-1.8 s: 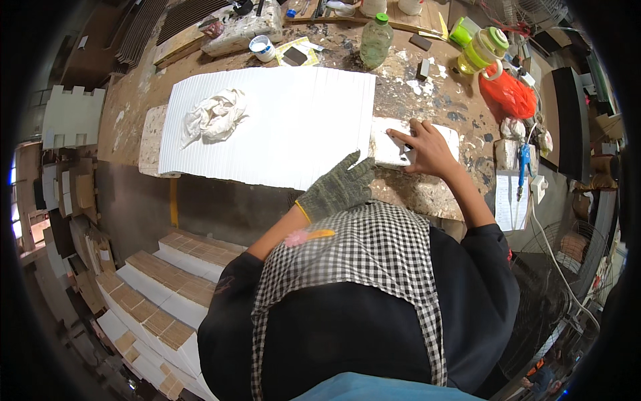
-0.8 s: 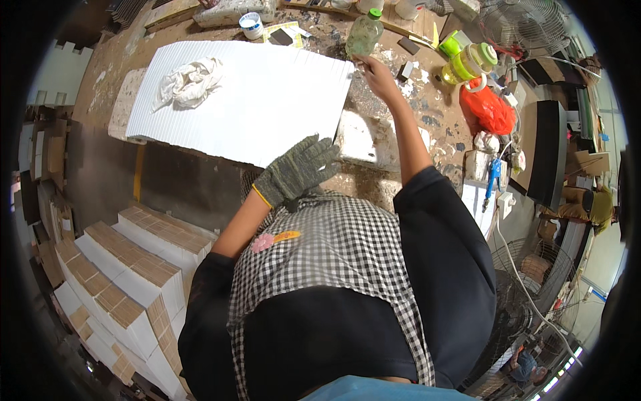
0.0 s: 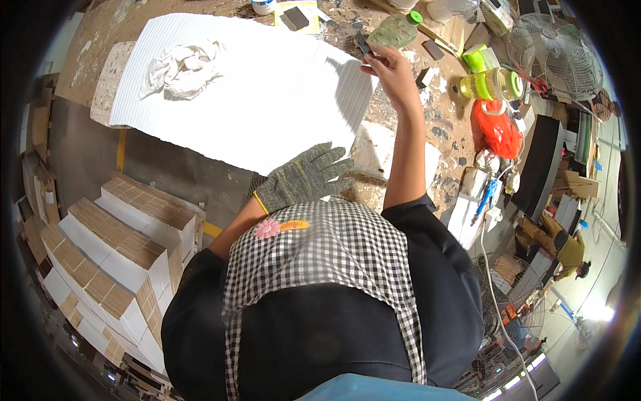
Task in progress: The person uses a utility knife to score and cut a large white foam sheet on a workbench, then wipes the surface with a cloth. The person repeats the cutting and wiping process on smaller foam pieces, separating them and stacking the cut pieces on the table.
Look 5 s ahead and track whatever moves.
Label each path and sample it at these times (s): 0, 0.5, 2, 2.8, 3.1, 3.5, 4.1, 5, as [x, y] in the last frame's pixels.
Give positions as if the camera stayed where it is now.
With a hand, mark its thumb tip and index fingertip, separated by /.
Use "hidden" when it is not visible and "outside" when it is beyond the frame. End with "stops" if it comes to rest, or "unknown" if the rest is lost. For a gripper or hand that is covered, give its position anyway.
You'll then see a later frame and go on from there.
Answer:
black utility knife blade: [365, 46] [334, 52] [330, 54] [296, 45] [293, 47] [287, 52] [279, 64] [355, 89]
crumpled white cloth: [184, 70] [184, 70] [184, 70] [184, 70] [184, 70] [178, 69] [148, 98] [148, 99]
left hand: [328, 187]/[348, 171] [327, 184]/[344, 168] [320, 184]/[339, 169] [333, 188]/[350, 171] [215, 98]/[217, 65] [214, 66]/[193, 48] [166, 92]/[154, 84] [169, 92]/[161, 78]
right hand: [364, 56]/[362, 47] [331, 54]/[334, 41] [330, 59]/[327, 45] [294, 47]/[293, 32] [287, 50]/[289, 37] [283, 55]/[287, 42] [275, 65]/[276, 51] [351, 93]/[354, 79]

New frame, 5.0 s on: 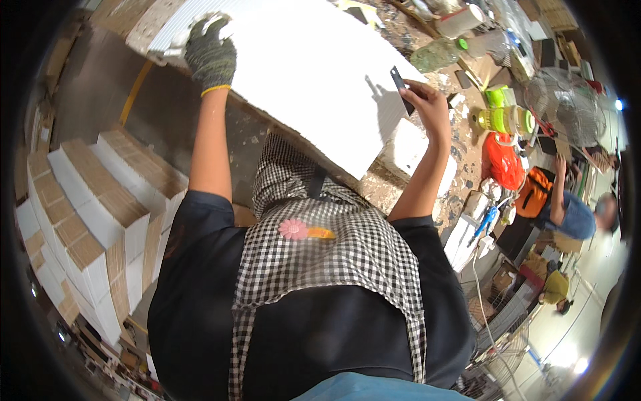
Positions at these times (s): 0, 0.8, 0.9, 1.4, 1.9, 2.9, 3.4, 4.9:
black utility knife blade: [402, 90] [411, 79] [409, 79] [408, 73] [409, 74] [405, 85] [409, 203] [421, 213]
crumpled white cloth: [203, 35] [205, 32] [205, 33] [203, 33] [199, 36] [202, 34] [207, 31] [383, 79]
left hand: [224, 38]/[224, 20] [219, 37]/[217, 20] [218, 38]/[217, 20] [213, 40]/[213, 23] [213, 41]/[213, 24] [214, 39]/[214, 24] [217, 35]/[217, 21] [286, 139]/[275, 100]
right hand: [399, 92]/[402, 82] [403, 76]/[406, 67] [402, 77]/[405, 67] [400, 77]/[403, 65] [399, 78]/[401, 68] [398, 91]/[398, 77] [408, 205]/[407, 202] [360, 71]/[370, 60]

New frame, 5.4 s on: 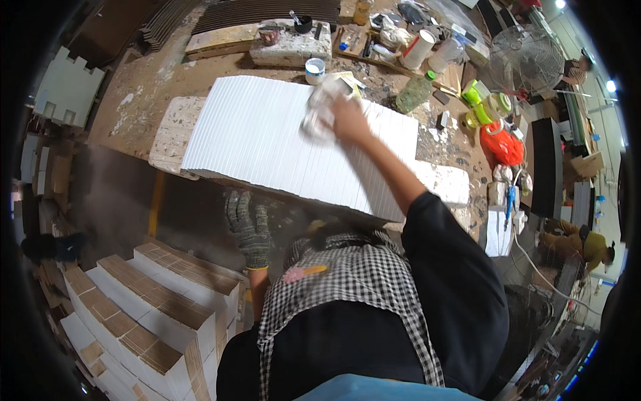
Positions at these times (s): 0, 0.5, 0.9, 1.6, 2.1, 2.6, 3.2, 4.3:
black utility knife blade: [453, 226] [453, 226] [453, 226] [443, 224] [432, 219] [446, 168] [421, 127] [418, 128]
crumpled white cloth: [327, 110] [297, 130] [319, 132] [335, 140] [333, 151] [335, 154] [352, 177] [348, 163]
left hand: [261, 208]/[248, 194] [246, 214]/[235, 203] [287, 179]/[266, 152] [327, 158]/[318, 133] [362, 186]/[352, 152] [345, 171]/[344, 153] [376, 195]/[366, 179] [354, 168]/[349, 158]
right hand: [319, 121]/[319, 104] [288, 137]/[287, 117] [308, 134]/[323, 112] [436, 227]/[442, 223] [438, 228]/[439, 228] [449, 176]/[447, 173] [418, 131]/[414, 120] [416, 132]/[409, 123]

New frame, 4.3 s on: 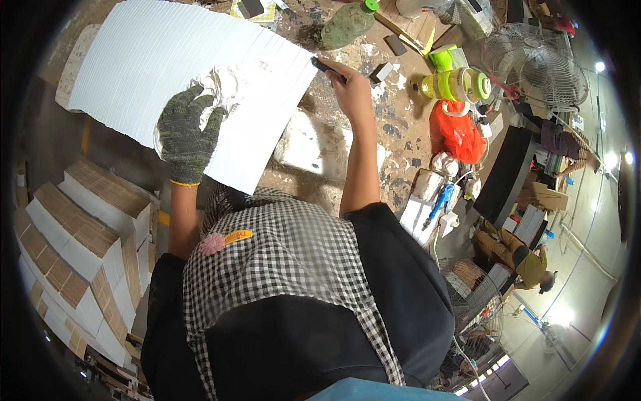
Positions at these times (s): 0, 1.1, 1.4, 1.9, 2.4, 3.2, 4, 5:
black utility knife blade: [327, 70] [323, 57] stops
crumpled white cloth: [208, 102] [174, 83] stops
left hand: [217, 109]/[208, 97] [177, 95]/[165, 93] stops
right hand: [329, 75]/[323, 61] [326, 59]/[330, 52] stops

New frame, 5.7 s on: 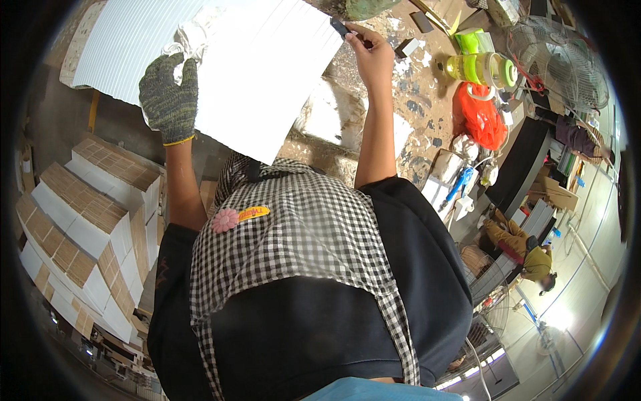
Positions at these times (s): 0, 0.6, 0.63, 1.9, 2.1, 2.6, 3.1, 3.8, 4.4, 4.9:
black utility knife blade: [347, 32] [335, 40] [330, 44] [317, 21] [318, 21] [304, 13] [355, 106] hidden hidden [372, 180]
crumpled white cloth: [187, 46] [186, 45] [185, 46] [183, 51] [183, 51] [182, 51] [182, 50] [273, 127] [335, 8] [402, 164]
left hand: [191, 61]/[179, 59] [190, 60]/[178, 58] [190, 60]/[178, 58] [191, 61]/[180, 57] [191, 61]/[180, 56] [191, 60]/[179, 56] [193, 58]/[181, 54] [271, 138]/[255, 118] [272, 148]/[259, 115] [345, 144]/[370, 106]
right hand: [346, 35]/[350, 25] [336, 47]/[336, 38] [335, 47]/[335, 39] [321, 26]/[323, 19] [320, 26]/[322, 19] [308, 19]/[313, 13] [352, 106]/[354, 101] [330, 135]/[327, 101] [330, 16]/[333, 10] [412, 153]/[420, 154]

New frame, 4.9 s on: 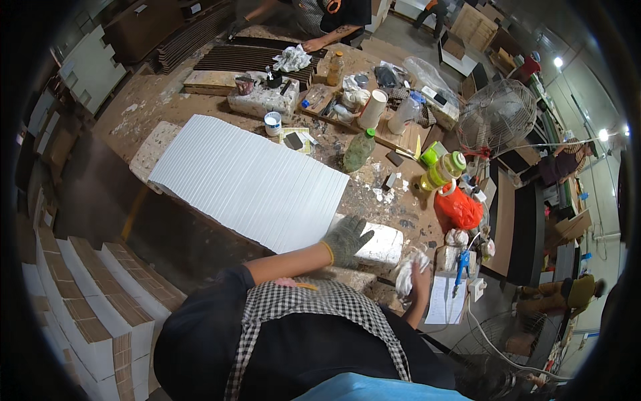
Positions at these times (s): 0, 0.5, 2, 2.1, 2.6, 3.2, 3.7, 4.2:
crumpled white cloth: [410, 271] [400, 228] [349, 193] [349, 194] [375, 171] [280, 183] [274, 182] [296, 162]
stained white foam block: [369, 242] [369, 241] [345, 234] stops
small bundle of white boards: hidden hidden [322, 221] [321, 222] [324, 219] [285, 208] [281, 207] [277, 208]
left hand: [360, 260]/[372, 229] [367, 264]/[371, 226] [282, 261]/[274, 247] [283, 261]/[274, 247] [267, 259]/[258, 244] [256, 237]/[268, 235] [241, 236]/[256, 233] [240, 235]/[259, 228]
right hand: [413, 258]/[422, 259] [399, 215]/[401, 213] [344, 180]/[351, 186] [344, 179]/[351, 185] [377, 152]/[375, 150] [280, 190]/[273, 173] [266, 193]/[269, 171] [289, 171]/[294, 157]

